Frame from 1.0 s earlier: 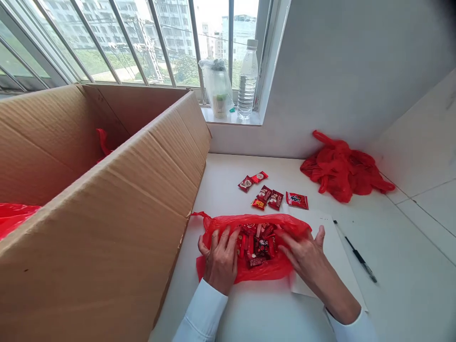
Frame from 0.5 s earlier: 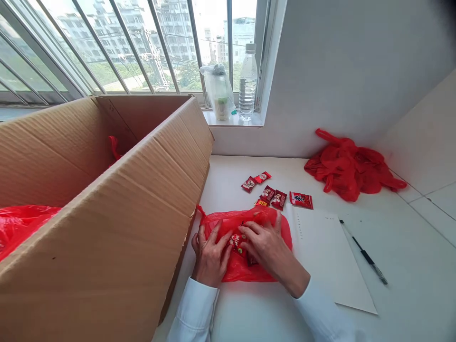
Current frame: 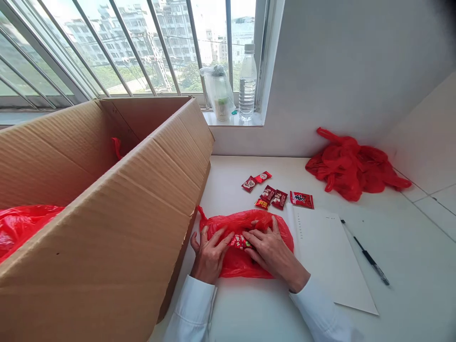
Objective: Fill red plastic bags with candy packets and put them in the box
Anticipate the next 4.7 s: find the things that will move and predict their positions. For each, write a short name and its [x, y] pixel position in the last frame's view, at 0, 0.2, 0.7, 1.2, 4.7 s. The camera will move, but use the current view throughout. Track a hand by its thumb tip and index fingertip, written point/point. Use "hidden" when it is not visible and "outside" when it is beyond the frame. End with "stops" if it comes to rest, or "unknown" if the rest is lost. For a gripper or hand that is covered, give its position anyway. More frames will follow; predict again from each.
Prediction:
red plastic bag of candy: [244, 242] [244, 243] [243, 241] [244, 246] [277, 246]
red candy with white pattern: [239, 241] [241, 243] [247, 241] [255, 235] hidden
left hand: [223, 243]/[235, 233] [226, 243]/[236, 235] [232, 241]/[239, 237] [233, 249]/[240, 238] [266, 256]/[238, 211]
right hand: [248, 249]/[241, 235] [247, 251]/[242, 240] [247, 254]/[245, 232] [258, 238]/[253, 233] [361, 213]/[342, 204]

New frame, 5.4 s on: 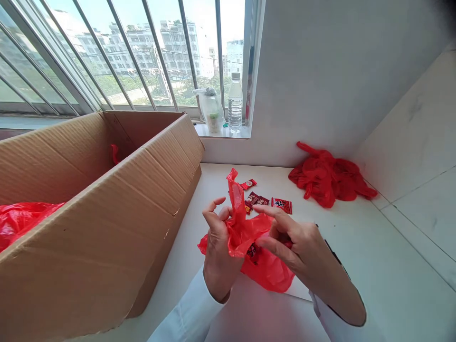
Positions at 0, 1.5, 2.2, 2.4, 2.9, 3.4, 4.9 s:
red plastic bag of candy: [256, 252] [264, 268] [241, 272] [252, 271] [241, 279] [233, 277] [113, 136]
left hand: [253, 226]/[228, 204] [266, 242]/[275, 250] [246, 232]/[254, 238] [254, 273]/[250, 278] [233, 243]/[244, 237] [220, 290]/[217, 285] unknown
right hand: [262, 239]/[253, 210] [274, 264]/[252, 231] [265, 257]/[258, 272] [280, 325]/[265, 311] [242, 246]/[225, 238] [250, 234]/[244, 243] [88, 59]/[114, 118]

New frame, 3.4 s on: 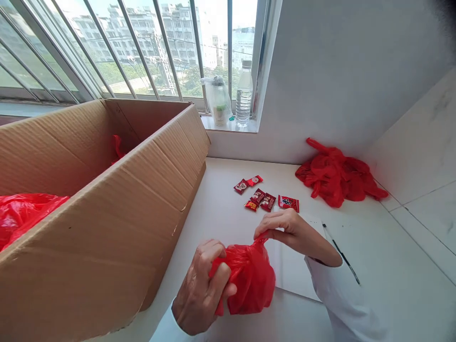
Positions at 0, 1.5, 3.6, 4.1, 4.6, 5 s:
red plastic bag of candy: [246, 277] [117, 124] hidden hidden hidden hidden
red plastic bag of candy: hidden hidden hidden [326, 159] [324, 161] [268, 209]
right hand: [262, 233]/[255, 242] [88, 30]/[118, 104] [302, 150]/[295, 152] [334, 163]/[339, 159] [330, 151]/[330, 147] [283, 194]/[268, 187]

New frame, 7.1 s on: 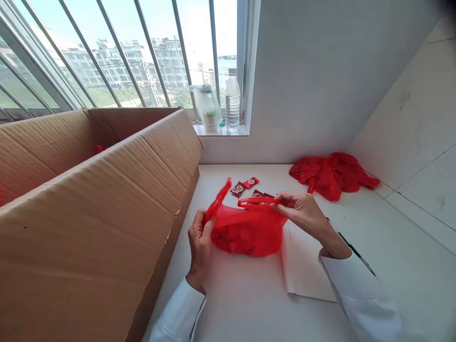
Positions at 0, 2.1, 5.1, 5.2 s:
red plastic bag of candy: [247, 230] [257, 229] [251, 239] [252, 242]
left hand: [215, 217]/[218, 220] [226, 249]/[230, 239] [247, 248]/[240, 219] [242, 244]/[232, 220]

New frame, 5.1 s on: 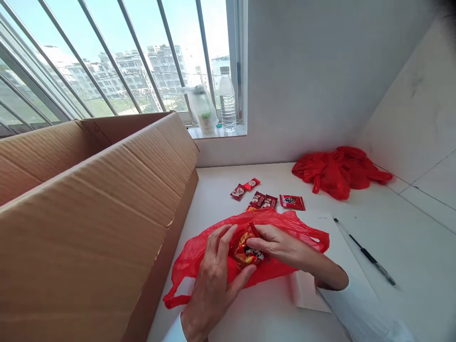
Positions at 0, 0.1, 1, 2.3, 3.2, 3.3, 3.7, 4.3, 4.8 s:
red plastic bag of candy: [249, 253] [250, 257] [250, 257] [250, 257] [253, 252] [253, 251] [246, 248] [237, 252] [238, 258]
large red and yellow snack packet: [247, 247] [249, 242] [238, 240] [244, 236] [232, 241] [232, 242] [230, 243] [224, 244] [219, 253]
small red-orange candy packet: hidden hidden hidden hidden hidden hidden hidden [294, 208] [251, 195]
left hand: [247, 260]/[238, 228] [241, 256]/[229, 230] [247, 250]/[237, 235] [245, 243]/[241, 227] [227, 242]/[223, 236] [226, 243]/[223, 236] [235, 253]/[241, 238] [249, 270]/[254, 257] [258, 285]/[259, 256]
right hand: [245, 240]/[258, 248] [251, 233]/[260, 243] [247, 242]/[260, 245] [253, 236]/[249, 228] [275, 231]/[271, 228] [274, 233]/[270, 229] unknown

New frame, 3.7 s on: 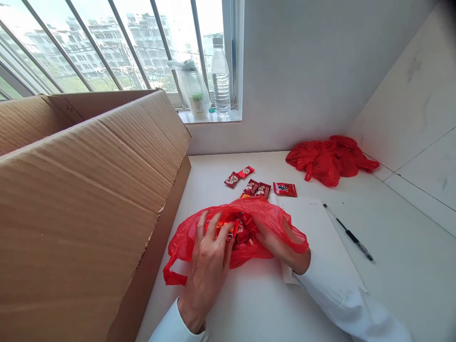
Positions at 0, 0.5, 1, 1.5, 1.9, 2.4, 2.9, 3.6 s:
red plastic bag of candy: [239, 233] [229, 237] [230, 243] [225, 246] [234, 243] [232, 243] [229, 246] [234, 245]
large red and yellow snack packet: [222, 229] [217, 231] [211, 239] [209, 243] hidden hidden hidden hidden
small red-orange candy packet: hidden [286, 193] [244, 183] [240, 187] stops
left hand: [227, 238]/[234, 224] [241, 254]/[246, 242] [249, 267]/[251, 241] [247, 266]/[247, 234] [232, 262]/[234, 234] [235, 271]/[237, 227] [234, 267]/[234, 229] [236, 261]/[240, 229]

